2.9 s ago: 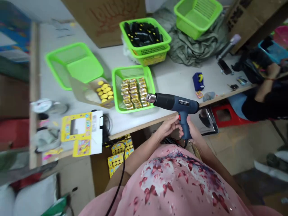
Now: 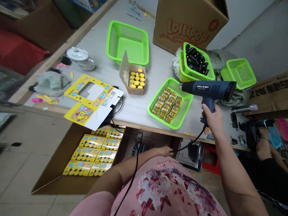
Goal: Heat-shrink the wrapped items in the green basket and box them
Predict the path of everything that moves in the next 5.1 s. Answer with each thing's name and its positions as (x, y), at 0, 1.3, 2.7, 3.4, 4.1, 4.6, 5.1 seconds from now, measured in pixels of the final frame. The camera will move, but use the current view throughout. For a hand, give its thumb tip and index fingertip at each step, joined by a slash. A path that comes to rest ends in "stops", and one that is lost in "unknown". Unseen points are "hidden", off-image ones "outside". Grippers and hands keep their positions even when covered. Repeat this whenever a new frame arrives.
blue and black heat gun: (209, 92) (192, 89) (187, 105) (188, 95) (199, 106) (197, 112) (191, 102)
right hand: (202, 104)/(205, 106) (189, 103)/(194, 103) (188, 120)/(192, 117) (187, 109)/(193, 107) (199, 119)/(204, 117) (198, 126)/(202, 124) (190, 117)/(196, 114)

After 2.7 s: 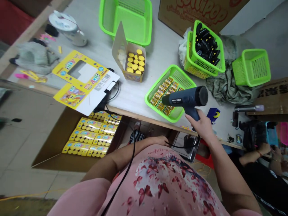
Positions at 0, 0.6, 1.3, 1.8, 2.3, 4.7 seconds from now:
blue and black heat gun: (188, 99) (192, 87) (201, 101) (198, 108) (193, 96) (200, 103)
right hand: (187, 116)/(192, 113) (188, 103)/(194, 102) (199, 116)/(205, 114) (197, 123)/(202, 121) (190, 112)/(196, 110) (199, 118)/(205, 117)

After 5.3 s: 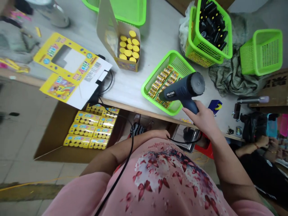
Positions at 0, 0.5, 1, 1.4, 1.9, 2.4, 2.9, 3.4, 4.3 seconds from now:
blue and black heat gun: (184, 91) (193, 96) (200, 91) (211, 71) (201, 74) (178, 78) (211, 62) (210, 93) (207, 71)
right hand: (184, 110)/(191, 104) (192, 115)/(201, 109) (198, 108)/(205, 106) (203, 87)/(209, 89) (197, 90)/(204, 91) (180, 95)/(187, 92) (202, 81)/(208, 82) (204, 109)/(210, 109) (200, 85)/(203, 89)

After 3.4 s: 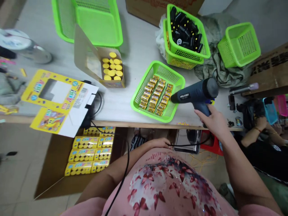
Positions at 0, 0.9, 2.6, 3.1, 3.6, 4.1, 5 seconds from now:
blue and black heat gun: (197, 94) (191, 74) (189, 85) (176, 85) (166, 94) (180, 93) (164, 94)
right hand: (195, 111)/(201, 108) (186, 88)/(190, 90) (183, 104)/(187, 99) (179, 107)/(187, 99) (172, 115)/(179, 106) (183, 113)/(191, 106) (172, 113)/(178, 103)

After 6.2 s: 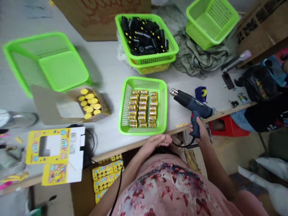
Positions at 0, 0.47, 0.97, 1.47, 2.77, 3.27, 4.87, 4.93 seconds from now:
blue and black heat gun: (194, 107) (187, 113) (194, 116) (190, 117) (189, 119) (189, 119) (194, 117) (194, 115)
green basket of yellow wrapped items: (143, 106) (143, 106) (143, 106) (145, 105) (142, 112) (141, 109) (142, 106) (142, 106)
left hand: (166, 136)/(171, 137) (188, 126)/(188, 125) (132, 120)/(125, 115) (123, 121)/(120, 122) (123, 138)/(124, 135) (122, 136)/(123, 133) unknown
right hand: (197, 117)/(191, 121) (194, 125)/(183, 131) (193, 121)/(188, 125) (185, 123)/(185, 129) (166, 117)/(168, 113) (165, 115)/(167, 111) (195, 123)/(192, 129) (197, 124)/(192, 130)

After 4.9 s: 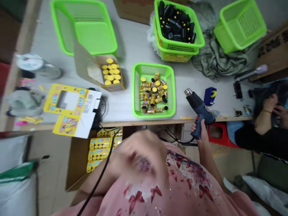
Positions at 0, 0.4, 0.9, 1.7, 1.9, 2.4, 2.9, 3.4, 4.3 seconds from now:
blue and black heat gun: (200, 109) (183, 107) (209, 90) (173, 77) (177, 85) (170, 80) (168, 89) (182, 80) (187, 81)
right hand: (201, 117)/(194, 123) (193, 120)/(180, 126) (203, 112)/(197, 112) (170, 95)/(180, 94) (174, 104)/(184, 101) (168, 97)/(179, 95) (169, 106)/(179, 102) (179, 98)/(190, 95) (183, 101)/(193, 100)

